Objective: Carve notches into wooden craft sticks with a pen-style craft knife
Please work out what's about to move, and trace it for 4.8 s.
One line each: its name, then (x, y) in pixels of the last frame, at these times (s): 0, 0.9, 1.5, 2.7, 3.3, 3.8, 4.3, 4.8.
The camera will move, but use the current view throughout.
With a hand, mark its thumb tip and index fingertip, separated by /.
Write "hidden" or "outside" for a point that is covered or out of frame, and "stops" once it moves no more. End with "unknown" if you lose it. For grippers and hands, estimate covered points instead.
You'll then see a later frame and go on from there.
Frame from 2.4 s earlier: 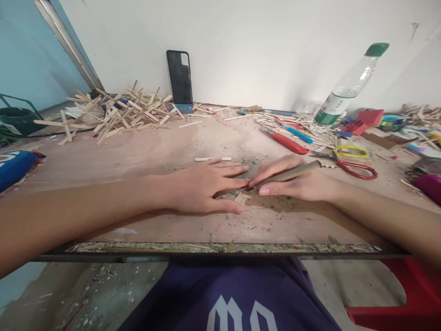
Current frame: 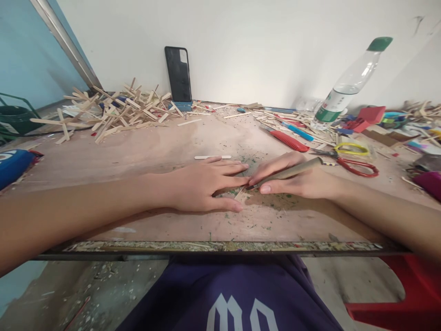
pen-style craft knife: (287, 173) (287, 173) (286, 173) (298, 148) (296, 171) (289, 172) (285, 172) (281, 167)
wooden craft stick: (240, 192) (240, 192) hidden (248, 206) (246, 198) stops
right hand: (256, 193)/(247, 185) (256, 193)/(247, 186) (257, 193)/(248, 186) (260, 188)/(284, 186) (267, 190)/(264, 196) (258, 188)/(261, 195) (255, 186)/(260, 193) (255, 188)/(264, 192)

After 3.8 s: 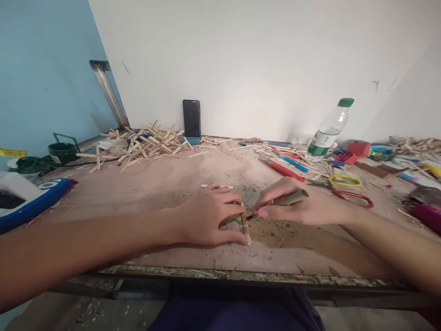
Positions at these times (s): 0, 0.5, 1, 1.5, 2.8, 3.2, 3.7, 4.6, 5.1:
pen-style craft knife: (280, 203) (278, 202) (273, 199) (273, 199) (281, 191) (276, 190) (275, 191) (274, 177) (291, 171)
left hand: (251, 247)/(242, 219) (249, 245)/(243, 219) (245, 244)/(243, 220) (243, 245)/(243, 219) (233, 214)/(240, 217) (232, 217)/(244, 217) stops
right hand: (255, 216)/(259, 222) (252, 214)/(258, 221) (252, 217)/(261, 221) (251, 214)/(259, 220) (262, 205)/(262, 205) (268, 192)/(254, 201) (271, 177)/(255, 198) (265, 176)/(267, 184) (279, 152)/(280, 170)

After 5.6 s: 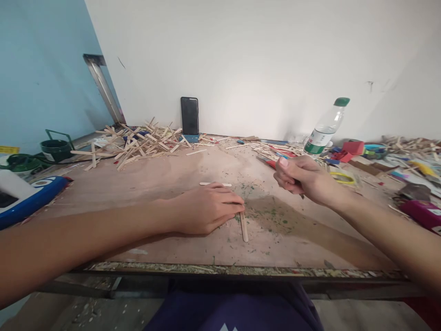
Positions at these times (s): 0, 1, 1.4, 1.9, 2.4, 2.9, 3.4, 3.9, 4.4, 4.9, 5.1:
pen-style craft knife: (294, 177) (288, 178) (284, 177) (288, 177) (278, 173) (277, 174) (286, 183) (280, 174) (268, 167) (271, 168) (275, 174)
wooden craft stick: (243, 223) (243, 223) (243, 224) (244, 224) (243, 224) (243, 224) (251, 220) (253, 225) (251, 220) stops
left hand: (234, 214)/(242, 213) (233, 215)/(242, 213) (233, 214)/(243, 214) (234, 215)/(243, 214) (234, 214)/(243, 213) (234, 214)/(242, 213) (234, 213)/(236, 218) (237, 216)/(232, 224) stops
right hand: (276, 157)/(295, 186) (268, 163)/(290, 193) (264, 167)/(289, 194) (269, 157)/(295, 189) (255, 177)/(289, 186) (252, 177)/(285, 191) (267, 156)/(262, 182) (268, 153)/(270, 182) (263, 175)/(255, 162) (264, 175)/(259, 171) (257, 175)/(269, 185)

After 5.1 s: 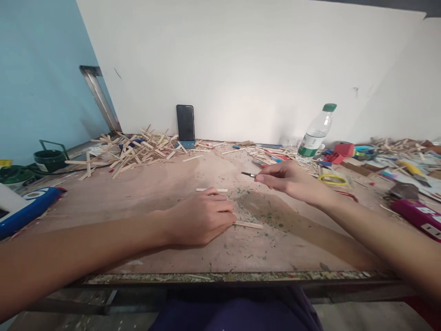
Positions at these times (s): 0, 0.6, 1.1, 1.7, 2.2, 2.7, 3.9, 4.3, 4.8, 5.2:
pen-style craft knife: (268, 178) (268, 182) (266, 184) (266, 185) (264, 185) (264, 185) (264, 187) (264, 187) (266, 178) (268, 176)
right hand: (251, 180)/(263, 189) (248, 182)/(271, 195) (247, 185)/(267, 197) (247, 185)/(265, 198) (246, 186)/(263, 198) (245, 187)/(265, 198) (245, 188)/(264, 200) (245, 189)/(260, 199) (253, 176)/(246, 169) (253, 169)/(259, 171)

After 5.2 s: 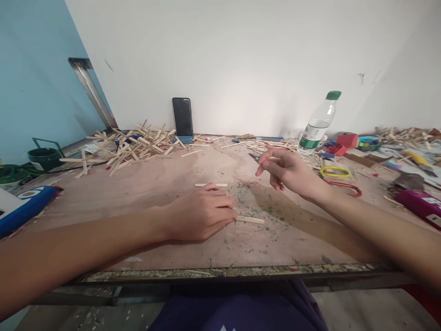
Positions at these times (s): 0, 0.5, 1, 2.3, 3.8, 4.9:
pen-style craft knife: (269, 169) (268, 168) (267, 167) (267, 173) (277, 196) (271, 202)
wooden craft stick: (247, 219) (247, 219) (247, 219) (248, 220) (252, 222) (241, 227)
left hand: (233, 217)/(229, 223) (233, 217)/(229, 223) (233, 217)/(231, 222) (232, 218)/(230, 224) (239, 223)/(239, 229) (243, 246)/(243, 223)
right hand: (254, 162)/(260, 165) (255, 163)/(254, 168) (256, 164)/(253, 172) (252, 169)/(249, 174) (260, 208)/(273, 205) (259, 213)/(257, 215)

